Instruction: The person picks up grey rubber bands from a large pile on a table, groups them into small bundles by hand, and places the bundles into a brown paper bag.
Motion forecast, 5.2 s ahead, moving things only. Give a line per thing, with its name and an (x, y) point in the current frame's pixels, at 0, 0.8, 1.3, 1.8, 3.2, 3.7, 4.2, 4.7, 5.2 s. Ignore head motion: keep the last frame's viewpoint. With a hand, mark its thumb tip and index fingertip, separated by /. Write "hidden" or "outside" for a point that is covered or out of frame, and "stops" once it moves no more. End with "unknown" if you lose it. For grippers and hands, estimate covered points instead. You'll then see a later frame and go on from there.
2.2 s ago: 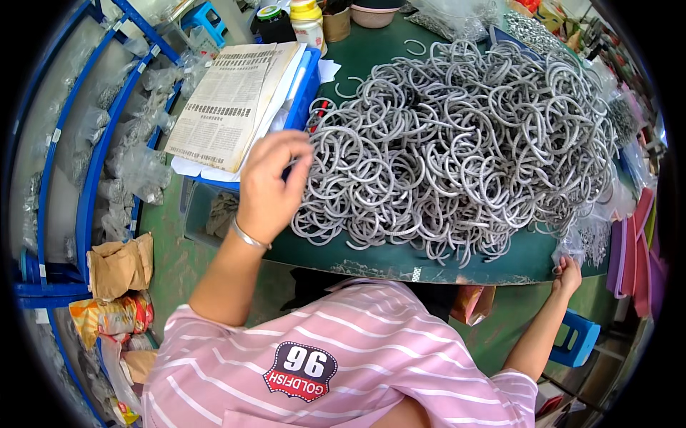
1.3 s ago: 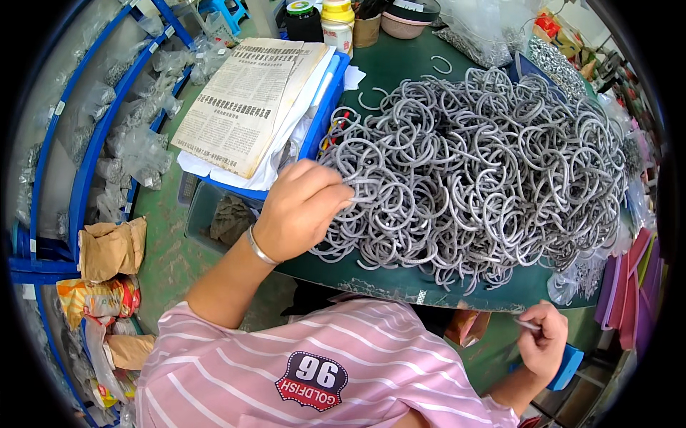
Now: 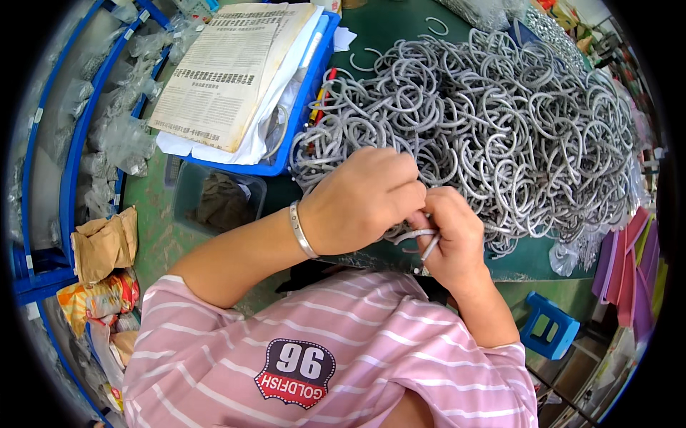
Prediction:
bundle of grey rubber bands: (420, 240) (387, 174) (398, 236) (392, 216) (437, 166) (420, 182) (401, 199) (418, 169) (471, 160)
left hand: (408, 209)/(415, 199) (337, 204)/(314, 150) (330, 190)/(328, 179) (342, 174)/(337, 164) (339, 232)/(308, 189) (332, 237)/(326, 230) (315, 228)/(306, 228) (309, 233)/(312, 229) (334, 227)/(317, 219)
right hand: (405, 216)/(419, 212) (395, 166)/(381, 145) (407, 210)/(399, 199) (395, 198)/(404, 194) (445, 149)/(438, 138) (454, 187)/(443, 182) (391, 185)/(408, 171) (411, 157)/(410, 157) (479, 140)/(474, 146)

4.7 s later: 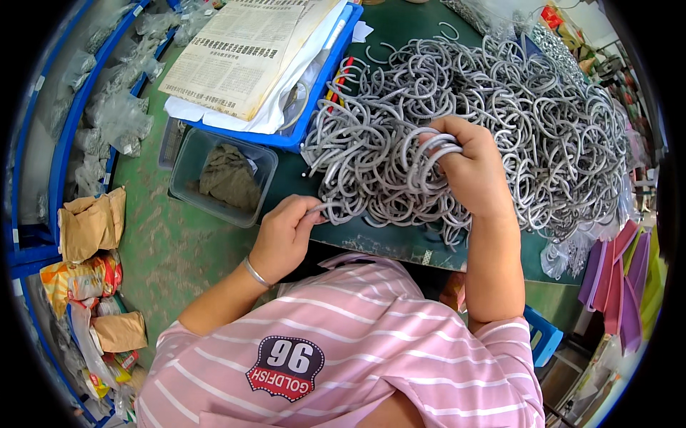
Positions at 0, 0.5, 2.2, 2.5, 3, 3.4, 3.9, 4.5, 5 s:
bundle of grey rubber bands: (431, 155) (485, 147) (458, 158) (449, 161) (391, 192) (391, 190) (434, 158) (569, 156) (388, 218)
left hand: (315, 212)/(318, 208) (347, 203)/(333, 192) (353, 172)/(366, 159) (366, 192)/(366, 188) (352, 200)/(346, 191) (356, 188)/(351, 180) (394, 176)/(391, 168) (350, 155)/(349, 145) (338, 161)/(336, 159)
right hand: (426, 142)/(424, 144) (493, 130)/(488, 135) (449, 147)/(452, 140) (453, 143)/(444, 129) (391, 182)/(381, 163) (391, 175)/(383, 159) (429, 155)/(414, 137) (564, 143)/(571, 126) (408, 210)/(390, 197)

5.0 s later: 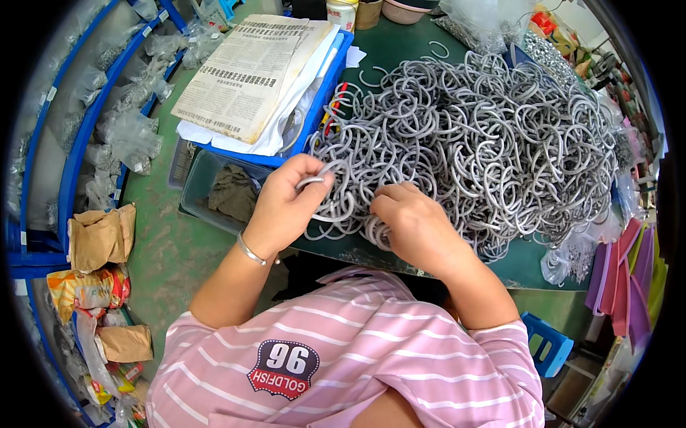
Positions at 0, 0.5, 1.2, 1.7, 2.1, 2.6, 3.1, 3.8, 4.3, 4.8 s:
bundle of grey rubber bands: (379, 230) (402, 175) (425, 216) (369, 217) (361, 219) (358, 222) (368, 222) (389, 245) (443, 246) (504, 296)
small bunch of grey rubber bands: (319, 177) (317, 205) (323, 223) (327, 234) (322, 234) (320, 226) (327, 235) (314, 234) (404, 236) hidden
left hand: (330, 179)/(329, 178) (323, 200)/(321, 194) (319, 232)/(323, 224) (322, 233)/(324, 224) (319, 223)/(315, 221) (318, 220)/(309, 216) (329, 228)/(315, 226) (325, 232)/(325, 207) (413, 239)/(434, 171) (480, 274)/(516, 226)
right hand: (399, 222)/(380, 210) (424, 178)/(409, 153) (417, 216)/(413, 185) (389, 212)/(384, 200) (381, 207)/(380, 200) (375, 205)/(373, 199) (387, 217)/(385, 208) (394, 242)/(382, 221) (431, 245)/(418, 177) (504, 303)/(498, 254)

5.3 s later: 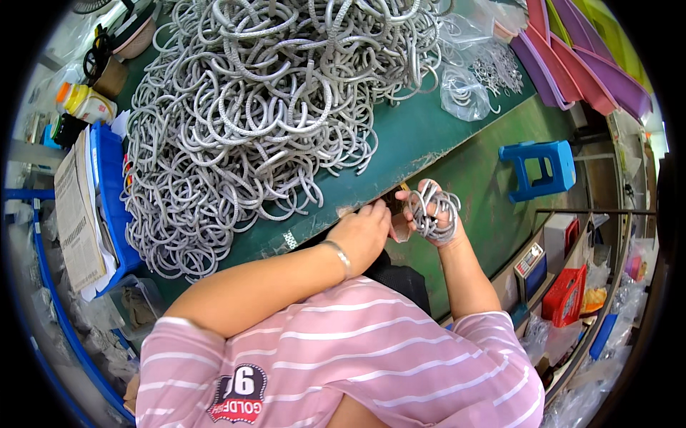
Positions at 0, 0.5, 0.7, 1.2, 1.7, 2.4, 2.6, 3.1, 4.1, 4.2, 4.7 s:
bundle of grey rubber bands: (433, 212) (397, 210) (393, 211) hidden hidden hidden hidden hidden hidden hidden hidden
pinkish-brown bag with yellow print: (398, 217) (392, 229) (396, 213) (399, 210) (439, 233) (402, 206) (399, 209) (381, 233) stops
left hand: (375, 237)/(385, 213) (374, 232)/(375, 228) (374, 248)/(371, 245) (362, 222)/(360, 222) (417, 261)/(445, 252) (362, 236)/(359, 236) (369, 243)/(365, 242) (379, 269)/(390, 250) (207, 267)/(188, 260) (201, 259)/(185, 257) (179, 265)/(178, 266)
right hand: (429, 207)/(420, 184) (388, 206)/(382, 191) (396, 209)/(396, 190) (401, 240)/(410, 241) (432, 257)/(427, 245) (408, 252)/(411, 249) (410, 230)/(407, 210) (400, 213)/(405, 208) (243, 221)/(234, 217) (255, 226)/(245, 221) (243, 222)/(235, 220)

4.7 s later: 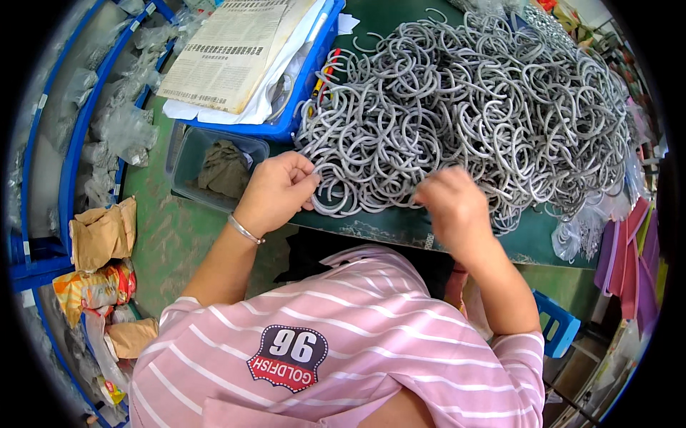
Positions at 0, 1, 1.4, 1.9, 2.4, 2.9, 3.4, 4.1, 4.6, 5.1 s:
bundle of grey rubber bands: hidden hidden hidden (353, 213) (347, 222) (346, 193) (359, 181) (379, 231) (380, 238) (362, 248)
small bunch of grey rubber bands: hidden (333, 219) (337, 223) (311, 205) (309, 199) (321, 197) (295, 200) (321, 194) (340, 190) (317, 161)
left hand: (318, 179)/(313, 179) (334, 211)/(327, 201) (339, 225)/(339, 211) (331, 212)/(330, 203) (326, 212)/(329, 197) (318, 192)/(319, 181) (314, 170)/(317, 182) (330, 200)/(337, 194) (323, 176)/(341, 171) (310, 166)/(304, 156)
right hand: (425, 202)/(423, 196) (363, 237)/(358, 225) (356, 227)/(350, 210) (363, 213)/(365, 206) (362, 215)/(369, 212) (365, 196)/(361, 180) (381, 171)/(375, 165) (393, 229)/(388, 221) (386, 220)/(391, 218) (354, 225)/(364, 224)

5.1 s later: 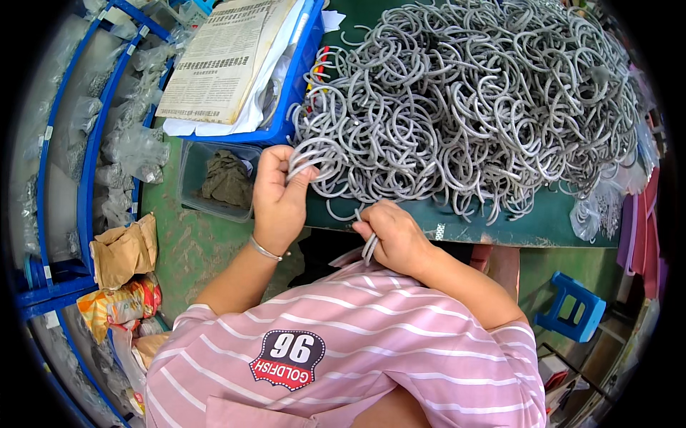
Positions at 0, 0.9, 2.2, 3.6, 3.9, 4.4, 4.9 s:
bundle of grey rubber bands: (369, 244) (389, 223) (393, 230) (429, 222) (412, 215) (397, 205) (516, 267)
small bunch of grey rubber bands: (314, 160) (359, 177) hidden (354, 185) (307, 187) (374, 174) hidden
left hand: (308, 166)/(301, 157) (354, 175)/(346, 165) (352, 176)/(345, 167) (361, 193)/(351, 174) (306, 185)/(293, 160) (359, 175)/(374, 155) (414, 219)/(426, 183)
right hand: (358, 221)/(369, 219) (395, 221)/(389, 223) (397, 222)/(386, 224) (424, 211)/(416, 208) (408, 199)/(399, 196) (379, 197)/(385, 153) (527, 264)/(507, 235)

